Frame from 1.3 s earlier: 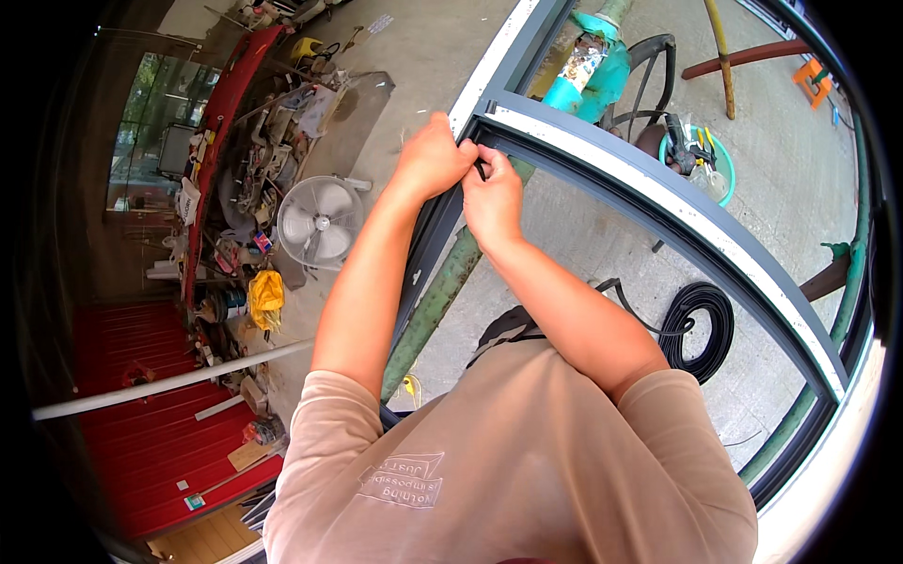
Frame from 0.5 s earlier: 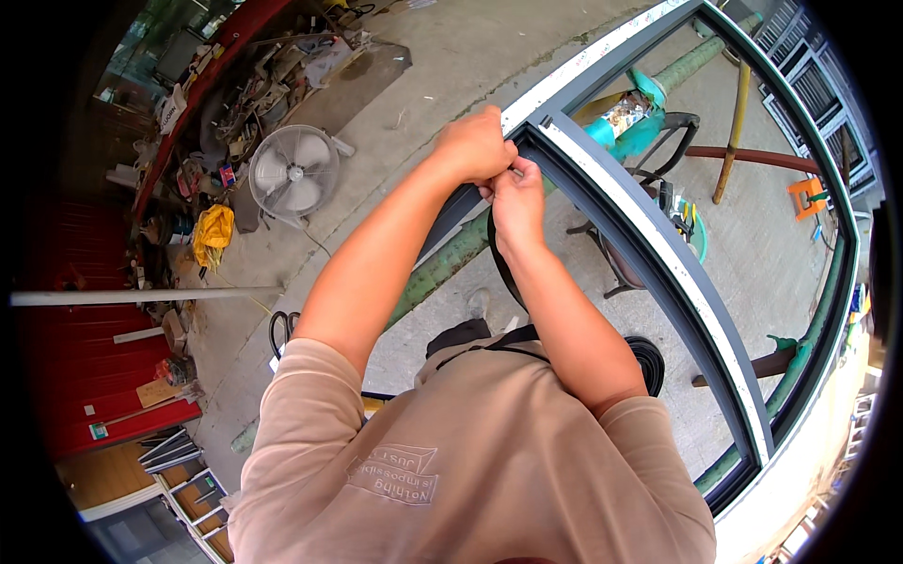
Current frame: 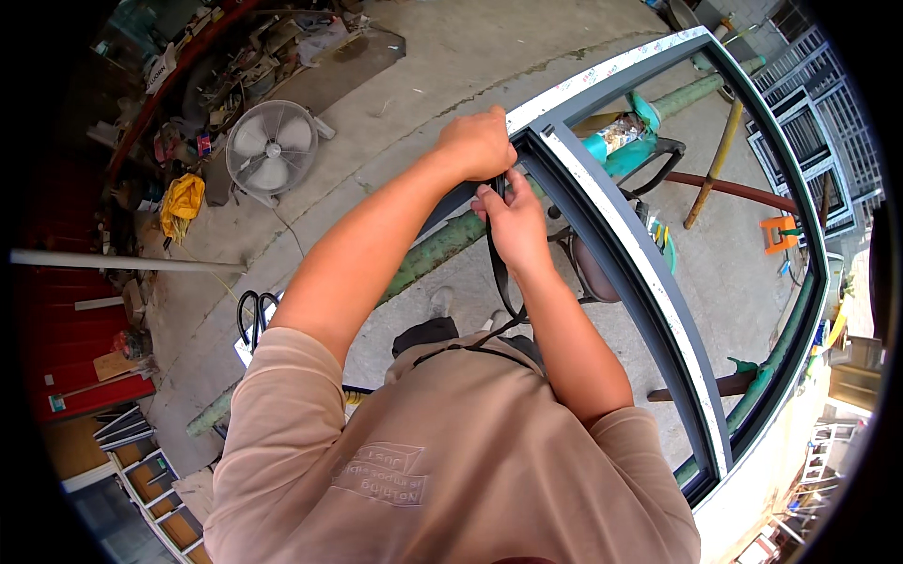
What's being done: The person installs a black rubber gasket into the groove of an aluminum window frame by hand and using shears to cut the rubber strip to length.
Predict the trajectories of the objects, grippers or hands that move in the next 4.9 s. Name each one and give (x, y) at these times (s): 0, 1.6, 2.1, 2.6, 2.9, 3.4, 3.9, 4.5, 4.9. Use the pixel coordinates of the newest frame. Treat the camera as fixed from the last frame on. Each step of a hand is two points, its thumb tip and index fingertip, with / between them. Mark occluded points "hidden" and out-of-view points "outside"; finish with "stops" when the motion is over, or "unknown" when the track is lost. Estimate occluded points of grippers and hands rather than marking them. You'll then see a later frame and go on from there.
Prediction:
black rubber gasket strip: (497, 257) (442, 205) (438, 202) (437, 201) (434, 200) stops
left hand: (507, 150)/(489, 129) (438, 229)/(424, 208) (430, 218)/(425, 205) (428, 215)/(422, 205) stops
right hand: (482, 186)/(493, 171) (486, 184)/(495, 167) (503, 159)/(474, 120) (491, 153)/(472, 125) (486, 162)/(469, 125) (481, 164)/(481, 137) (473, 158)/(475, 137) (453, 186)/(456, 149) (445, 195)/(444, 154)

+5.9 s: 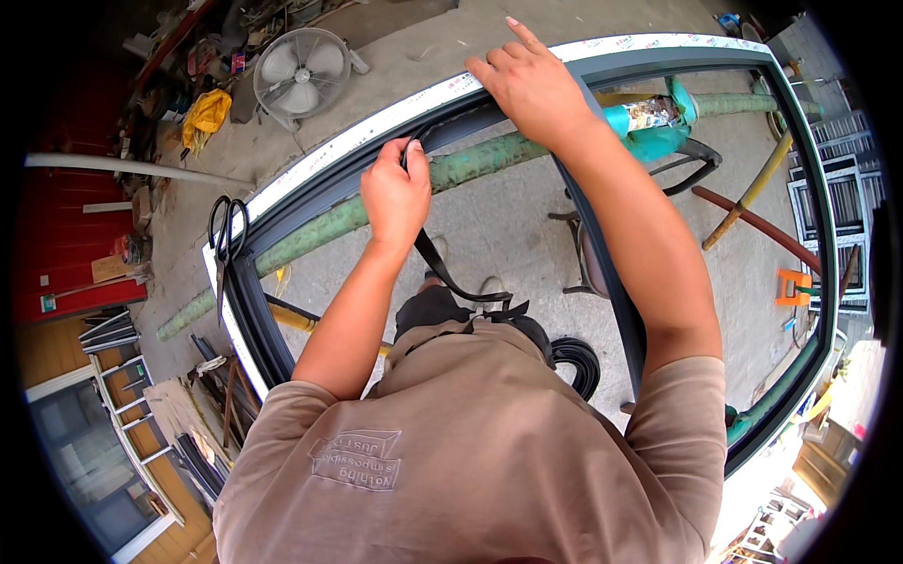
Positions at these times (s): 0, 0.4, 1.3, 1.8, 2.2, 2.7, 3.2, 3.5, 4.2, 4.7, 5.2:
black rubber gasket strip: (422, 133) (419, 133) (421, 130) (409, 135) (421, 245) (427, 259) (424, 256) (411, 275) (398, 208) (384, 200) (375, 200)
left hand: (417, 143)/(411, 146) (415, 142)/(408, 146) (413, 144)/(408, 145) (406, 145)/(400, 150) (404, 142)/(400, 148) (408, 146)/(403, 152) (415, 145)/(411, 151) (417, 145)/(415, 150) (411, 150)/(390, 99) (412, 127)/(387, 104) (409, 126)/(388, 102)
right hand: (499, 79)/(482, 68) (500, 76)/(476, 61) (491, 108)/(478, 66) (303, 269)/(313, 241) outside (410, 216)/(423, 206) (417, 227)/(420, 222) (399, 246)/(408, 250) (392, 219)/(408, 244) (377, 218)/(395, 244) (365, 214)/(382, 239)

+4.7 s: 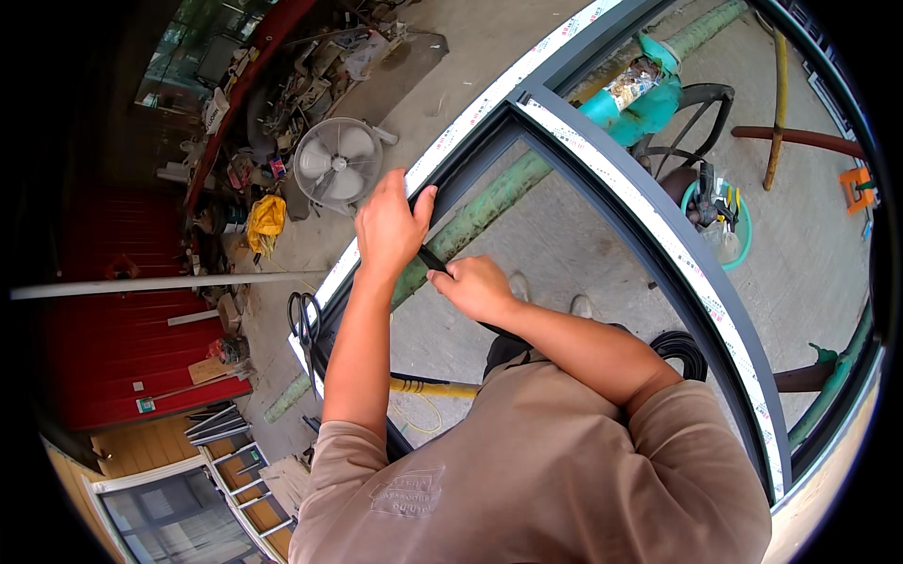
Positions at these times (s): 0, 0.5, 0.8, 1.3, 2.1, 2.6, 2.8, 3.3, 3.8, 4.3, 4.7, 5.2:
black rubber gasket strip: (432, 259) (424, 261) (425, 263) (426, 260) (424, 256) (414, 271) (417, 275) (419, 276) (419, 272) (407, 268) (398, 262) (398, 263)
left hand: (431, 190)/(404, 177) (428, 190)/(404, 175) (426, 196)/(404, 169) (426, 202)/(409, 169) (418, 213)/(406, 167) (422, 216)/(402, 168) (430, 216)/(401, 171) (431, 213)/(400, 181) (436, 204)/(400, 187) (424, 204)/(389, 179) (397, 228)/(387, 169) (402, 228)/(389, 169)
right hand: (432, 276)/(456, 294) (420, 275)/(444, 292) (419, 273)/(443, 292) (421, 270)/(436, 289) (420, 269)/(432, 289) (403, 277)/(429, 293) (404, 279)/(425, 291) (406, 280)/(423, 290) (404, 276)/(422, 285) (395, 281)/(413, 287) (390, 281)/(410, 286) (398, 290)/(419, 298)

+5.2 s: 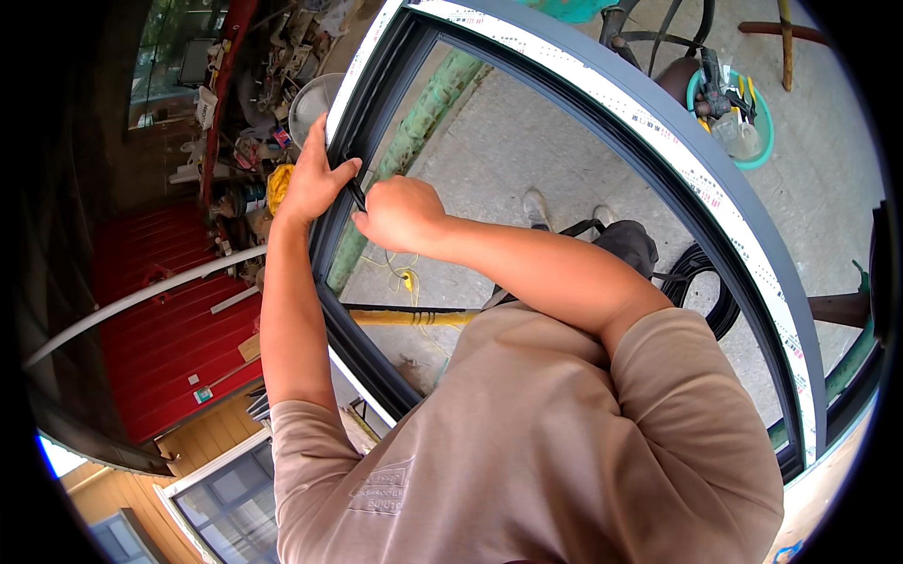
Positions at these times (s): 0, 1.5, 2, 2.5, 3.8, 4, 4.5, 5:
black rubber gasket strip: (357, 195) (344, 169) (374, 202) (404, 222) (410, 191) (438, 177) (476, 186) (483, 188)
left hand: (356, 160)/(332, 109) (339, 139)/(309, 112) (366, 150)/(335, 115) (381, 134)/(364, 113) (451, 213)/(410, 206) (497, 208)/(481, 202) (532, 249)/(535, 256) (522, 249)/(538, 255)
right hand: (360, 221)/(386, 225) (357, 220)/(360, 216) (386, 231)/(408, 218) (399, 119)/(335, 102) (399, 116)/(349, 102) (397, 107)/(348, 97) (399, 88)/(350, 88) (412, 92)/(357, 92)

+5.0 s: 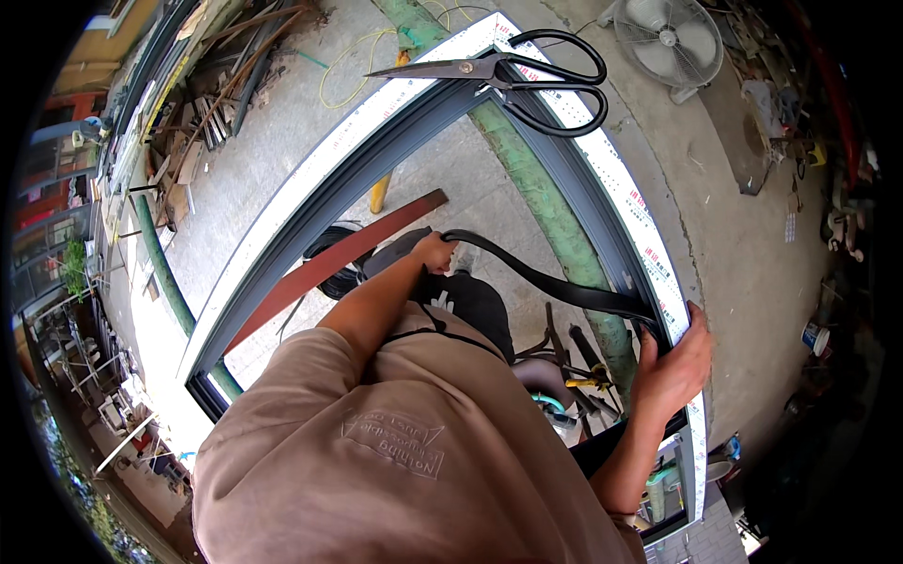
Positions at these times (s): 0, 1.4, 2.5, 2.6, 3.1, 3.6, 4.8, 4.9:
black rubber gasket strip: (536, 276) (456, 317) hidden (496, 11) (388, 171) (545, 172) (612, 222) (593, 207)
left hand: (459, 240)/(449, 248) (361, 357)/(358, 357) outside/(306, 20) (364, 293)/(299, 244) (383, 316)/(374, 287) (462, 196)/(469, 153) (572, 196)/(605, 172) (568, 194)/(589, 175)
right hand: (651, 338)/(694, 304) (695, 303)/(737, 292) (669, 308)/(711, 293) (664, 312)/(705, 297) (653, 317)/(696, 300) (651, 318)/(694, 304) (635, 214)/(680, 163) (598, 157)/(633, 99)

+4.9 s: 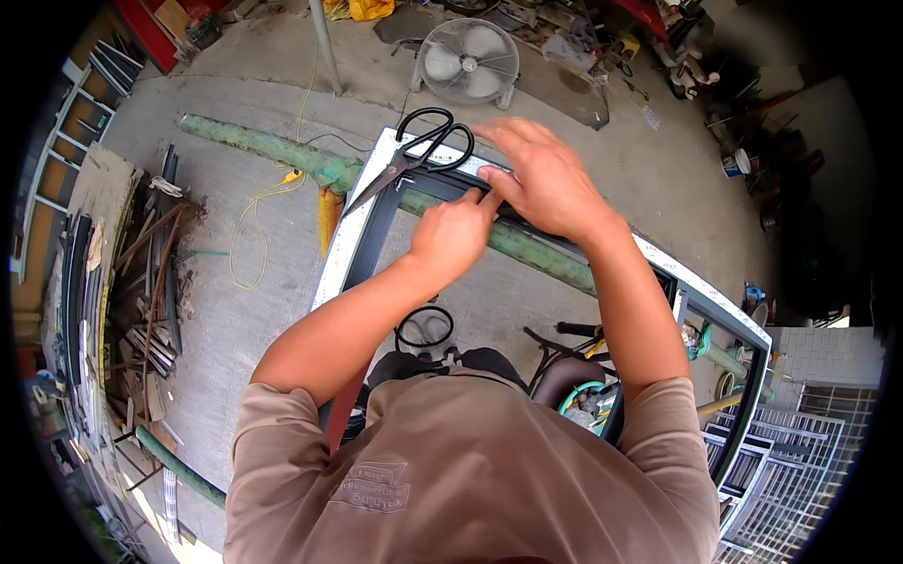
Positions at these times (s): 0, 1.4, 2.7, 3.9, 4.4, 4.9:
black rubber gasket strip: (505, 213) (529, 223) (512, 229) (505, 226) (504, 221) (499, 219)
black-handled shears: (404, 161) (689, 280) stops
left hand: (485, 217)/(489, 197) (471, 214)/(494, 171) (478, 222)/(466, 229) (474, 216)/(467, 235) (478, 216)/(471, 233) (484, 213)/(478, 231)
right hand: (490, 178)/(487, 132) (678, 290)/(696, 284) (579, 249)/(601, 212) (575, 237)/(599, 211) (569, 233)/(595, 212) (565, 230)/(594, 211)

